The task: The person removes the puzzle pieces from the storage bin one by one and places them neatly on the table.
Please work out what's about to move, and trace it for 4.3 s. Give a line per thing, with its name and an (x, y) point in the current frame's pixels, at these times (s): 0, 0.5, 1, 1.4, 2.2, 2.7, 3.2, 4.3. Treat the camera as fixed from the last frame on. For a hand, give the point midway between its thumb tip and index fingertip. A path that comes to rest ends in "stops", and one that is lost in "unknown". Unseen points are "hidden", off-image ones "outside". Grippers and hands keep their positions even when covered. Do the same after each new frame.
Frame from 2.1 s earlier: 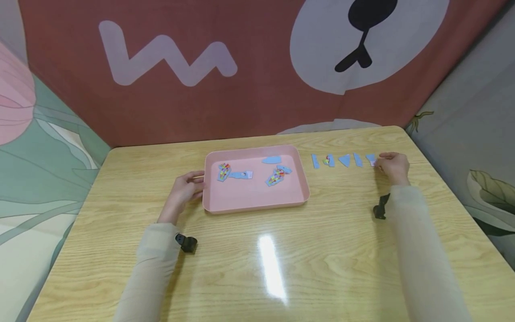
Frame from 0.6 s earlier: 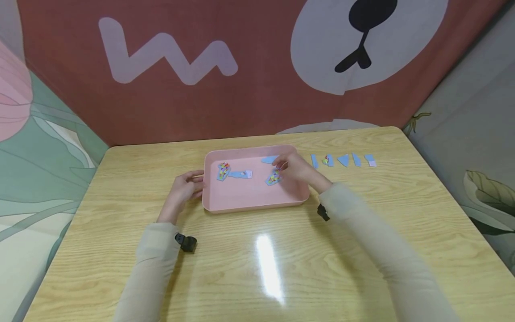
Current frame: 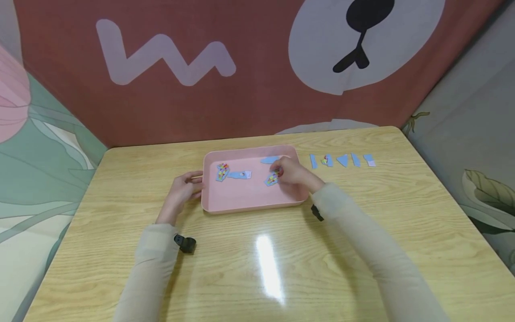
wide blue puzzle piece with colorful pattern: (273, 179) (272, 178) (273, 178) (277, 172) (303, 159) (312, 163) (320, 178) (320, 181)
right hand: (278, 175) (276, 178) (277, 179) (280, 170) (301, 157) (313, 158) (321, 171) (324, 176)

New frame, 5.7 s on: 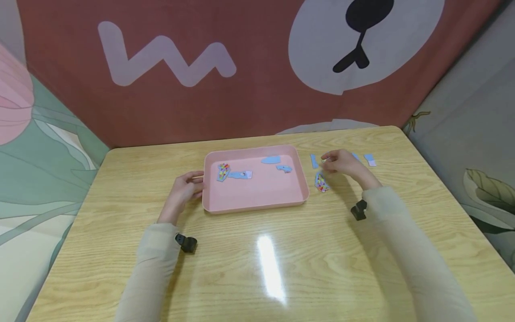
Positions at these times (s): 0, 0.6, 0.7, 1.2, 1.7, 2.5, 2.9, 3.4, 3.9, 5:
small notched blue puzzle piece: (284, 168) (284, 168) (284, 168) (284, 168) (281, 168) (280, 171) (281, 168) (299, 161) (317, 164) (335, 178)
right hand: (324, 162) (294, 156) (290, 158) (283, 165) (286, 166) (281, 173) (282, 168) (300, 158) (319, 161) (336, 175)

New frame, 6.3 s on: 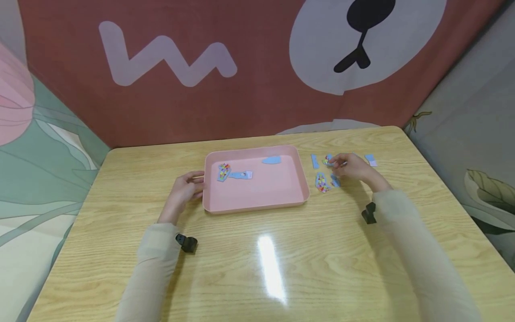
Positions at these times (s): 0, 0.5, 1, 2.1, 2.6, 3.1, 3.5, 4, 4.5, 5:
plain blue tapered puzzle piece: (272, 160) (272, 160) (272, 160) (271, 161) (271, 165) (275, 169) (280, 163) (301, 157) (320, 161) (337, 167)
right hand: (332, 168) (303, 153) (284, 156) (276, 162) (275, 165) (278, 166) (285, 160) (301, 153) (322, 154) (340, 162)

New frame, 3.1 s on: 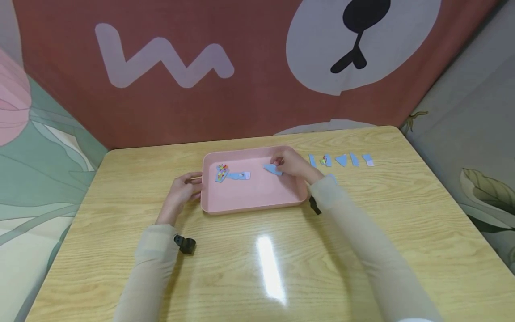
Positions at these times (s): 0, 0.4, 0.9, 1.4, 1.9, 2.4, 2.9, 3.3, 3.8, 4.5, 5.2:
plain blue tapered puzzle piece: (273, 169) (278, 164) (298, 157) (318, 161) (334, 167) (345, 175) (348, 178) stops
right hand: (276, 166) (282, 161) (299, 153) (319, 154) (337, 162) (348, 170) (352, 172) (353, 174) (353, 172) (324, 144) (269, 155)

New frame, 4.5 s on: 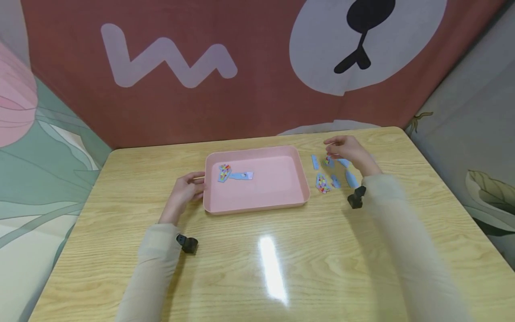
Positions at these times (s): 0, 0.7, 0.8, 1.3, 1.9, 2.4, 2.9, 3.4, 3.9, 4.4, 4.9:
long blue puzzle piece with pink end: (241, 175) (241, 175) (241, 175) (241, 175) (240, 176) (242, 177) (246, 177) (257, 166) (273, 159) (294, 156) (319, 154)
right hand: (327, 145) (272, 155) (267, 158) (253, 168) (248, 173) (247, 178) (251, 176) (259, 161) (274, 153) (297, 150) (321, 148)

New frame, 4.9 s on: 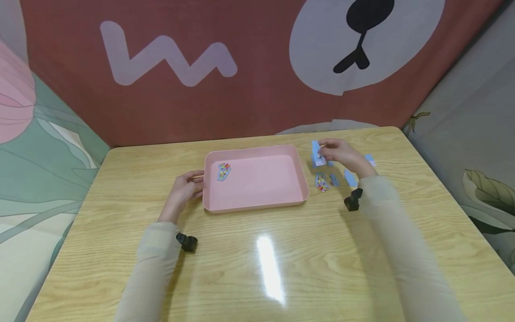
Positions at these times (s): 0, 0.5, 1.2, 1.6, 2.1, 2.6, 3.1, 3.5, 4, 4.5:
long blue puzzle piece with pink end: (318, 153) (346, 157) (366, 171) (366, 177) stops
right hand: (320, 147) (347, 150) (368, 165) (368, 171) (367, 174) (370, 172) (357, 149) (324, 141) (289, 148) (266, 156)

